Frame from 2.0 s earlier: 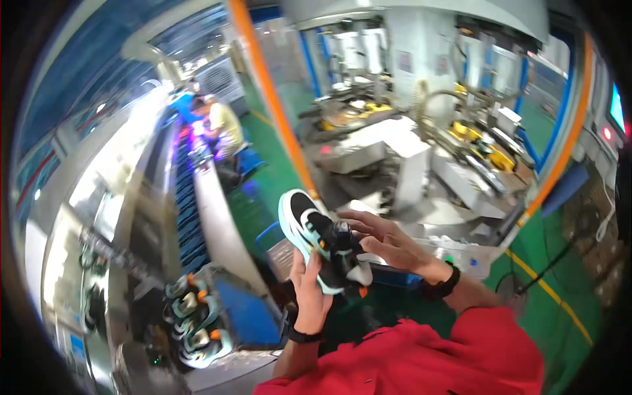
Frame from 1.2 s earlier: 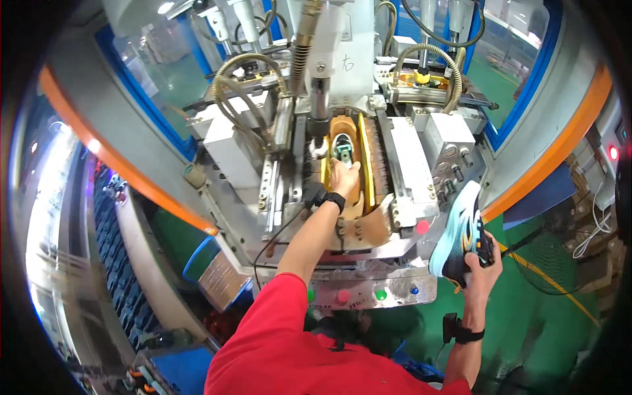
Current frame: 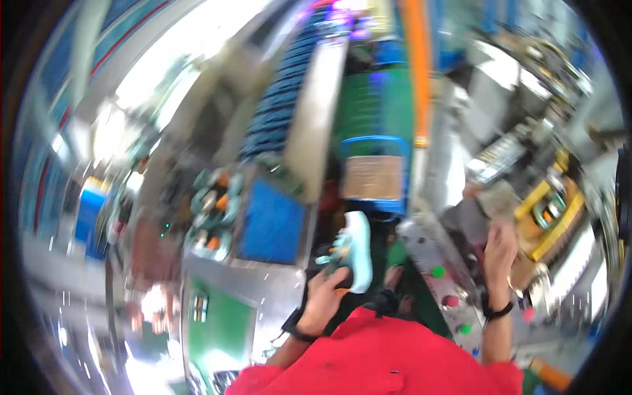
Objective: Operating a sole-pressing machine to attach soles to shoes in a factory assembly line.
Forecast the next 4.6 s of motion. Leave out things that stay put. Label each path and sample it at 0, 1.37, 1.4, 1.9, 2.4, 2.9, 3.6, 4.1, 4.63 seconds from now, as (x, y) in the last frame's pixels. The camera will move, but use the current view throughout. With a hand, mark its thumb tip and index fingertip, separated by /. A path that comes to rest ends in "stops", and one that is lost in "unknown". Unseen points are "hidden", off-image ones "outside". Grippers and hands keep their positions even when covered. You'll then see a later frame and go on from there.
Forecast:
black and mint sneaker: (348, 253) (227, 323) (229, 326) (218, 317) hidden hidden hidden hidden hidden
black and mint sneaker: hidden (123, 205) (125, 207) (112, 197) (346, 249) (531, 334) (582, 303) (548, 209) (551, 204)
black and mint sneaker: hidden hidden hidden hidden hidden (583, 298) (558, 222) (423, 191) (402, 231)
left hand: (343, 270)/(345, 260) (247, 323)/(243, 332) (248, 324)/(244, 333) (244, 290)/(244, 287) (311, 252)/(344, 243) (524, 300)/(527, 285) (549, 220)/(545, 222) (363, 220)/(368, 212) (352, 234)/(358, 235)
right hand: (494, 230)/(497, 220) (125, 206)/(117, 207) (127, 207)/(117, 208) (92, 192)/(94, 173) (372, 249)/(387, 213) (518, 351)/(540, 344) (586, 310)/(594, 307) (551, 197)/(562, 203) (434, 257)/(439, 255)

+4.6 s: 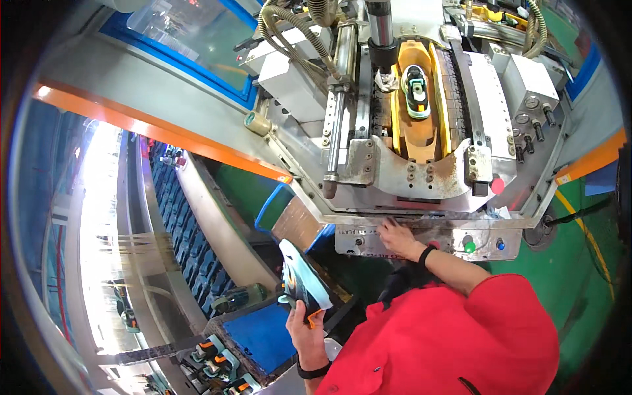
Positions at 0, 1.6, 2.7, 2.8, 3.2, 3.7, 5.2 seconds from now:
black and mint sneaker: (303, 283) (339, 381) outside stops
black and mint sneaker: hidden hidden outside outside outside (371, 265) (395, 90)
black and mint sneaker: hidden hidden hidden hidden hidden (441, 163) (288, 305)
left hand: (296, 303)/(302, 298) (345, 374)/(350, 372) (327, 392)/(328, 393) (311, 376)/(312, 371) outside/(226, 376) (365, 273)/(363, 252) (307, 320)/(305, 315)
right hand: (381, 237)/(382, 231) (282, 78)/(279, 66) outside outside outside (380, 278)/(393, 233) (379, 122)/(383, 105)

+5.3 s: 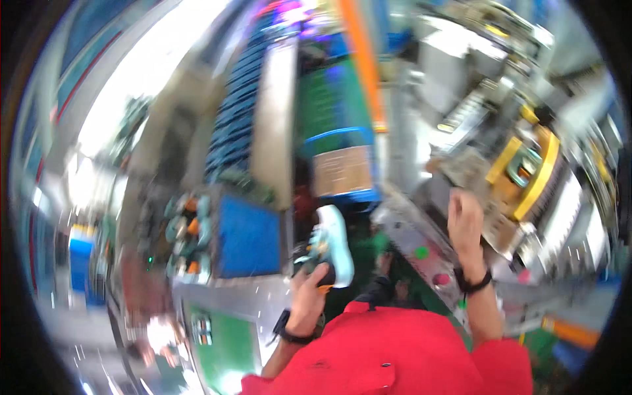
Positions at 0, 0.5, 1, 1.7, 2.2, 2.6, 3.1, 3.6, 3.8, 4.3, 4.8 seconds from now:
black and mint sneaker: (327, 249) (273, 317) (240, 343) (234, 340) hidden hidden hidden hidden hidden hidden (239, 348)
black and mint sneaker: hidden hidden hidden (99, 251) (136, 242) (381, 250) (556, 298) (588, 258) (562, 189) (532, 158) (532, 168)
black and mint sneaker: hidden hidden hidden hidden hidden hidden (550, 201) (534, 177) (517, 195) (340, 227) (299, 305)
left hand: (322, 266)/(325, 261) (285, 314)/(287, 314) (252, 340)/(250, 346) (249, 337)/(245, 349) (167, 251)/(171, 224) (368, 263)/(387, 241) (544, 218)/(534, 197) (541, 180)/(532, 174) (508, 197)/(507, 194) (327, 250)/(326, 238) (300, 303)/(301, 301)
right hand: (455, 201)/(455, 195) (418, 211)/(418, 206) (112, 209)/(109, 204) (103, 245)/(91, 236) (153, 257)/(130, 245) (384, 293)/(418, 240) (548, 314)/(560, 308) (592, 264)/(597, 263) (567, 184)/(574, 190) (525, 154)/(537, 152) (428, 222)/(429, 221)

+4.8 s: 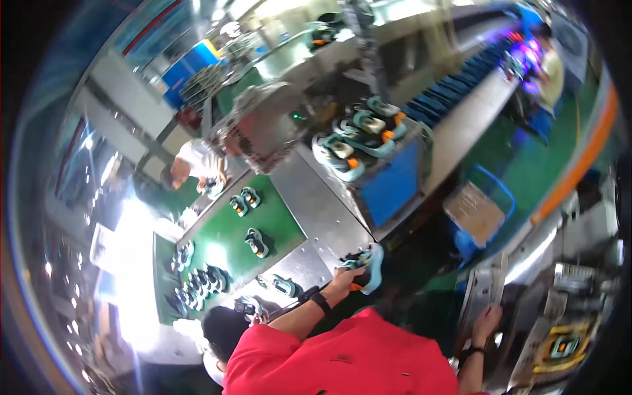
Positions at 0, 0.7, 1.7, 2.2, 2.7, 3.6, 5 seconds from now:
black and mint sneaker: hidden hidden hidden hidden hidden (568, 340) (510, 300)
black and mint sneaker: (362, 269) (277, 242) (269, 234) hidden hidden hidden hidden
black and mint sneaker: hidden (268, 49) (267, 44) (467, 231) outside (554, 367) hidden
left hand: (364, 267)/(364, 267) (286, 245)/(276, 249) (284, 233)/(275, 232) (442, 257)/(465, 229) outside/(520, 382) (535, 331)/(535, 328) (469, 279)/(471, 276)
right hand: (489, 308)/(490, 308) (280, 44)/(257, 44) (270, 58)/(273, 38) (454, 248)/(500, 234) outside unknown

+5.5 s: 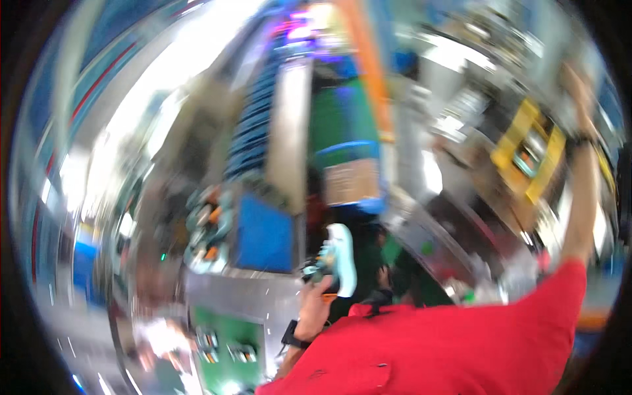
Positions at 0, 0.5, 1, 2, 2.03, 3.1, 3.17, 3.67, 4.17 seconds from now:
black and mint sneaker: (333, 262) (259, 333) (219, 327) hidden hidden hidden hidden hidden (206, 328)
black and mint sneaker: hidden hidden hidden hidden hidden (516, 150) (521, 164) (385, 184) (326, 272)
black and mint sneaker: hidden (121, 251) (121, 251) (161, 221) (175, 213) (570, 234) (574, 220) (517, 165) (516, 163)
left hand: (326, 280)/(328, 276) (268, 329)/(270, 330) (226, 328)/(229, 332) (211, 260)/(200, 235) (220, 249)/(210, 229) (515, 171)/(509, 161) (514, 170)/(511, 167) (360, 211)/(361, 204) (331, 280)/(334, 278)
right hand: (554, 76)/(558, 69) (338, 66)/(336, 54) (117, 225)/(123, 214) (159, 251)/(117, 221) (172, 250)/(132, 214) (574, 250)/(586, 245) (577, 228)/(586, 225) (519, 152)/(530, 154) (427, 227)/(427, 223)

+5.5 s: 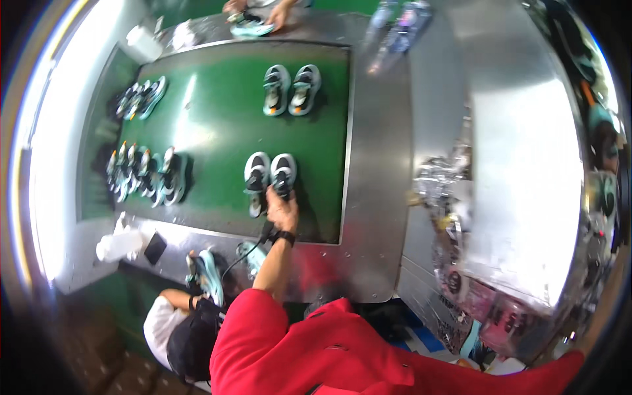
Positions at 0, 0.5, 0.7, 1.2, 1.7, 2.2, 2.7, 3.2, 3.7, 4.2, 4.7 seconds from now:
black and mint sneaker: hidden hidden hidden hidden outside outside outside (411, 385) (345, 281) (302, 171) (304, 171)
black and mint sneaker: hidden hidden hidden hidden hidden hidden hidden hidden (576, 53) (576, 53) (583, 71)
left hand: (292, 192)/(272, 186) (374, 255)/(373, 239) (471, 367)/(470, 364) outside outside outside outside (403, 380)/(401, 374) (344, 279)/(339, 274) (306, 186)/(286, 174) (307, 189)/(290, 176)

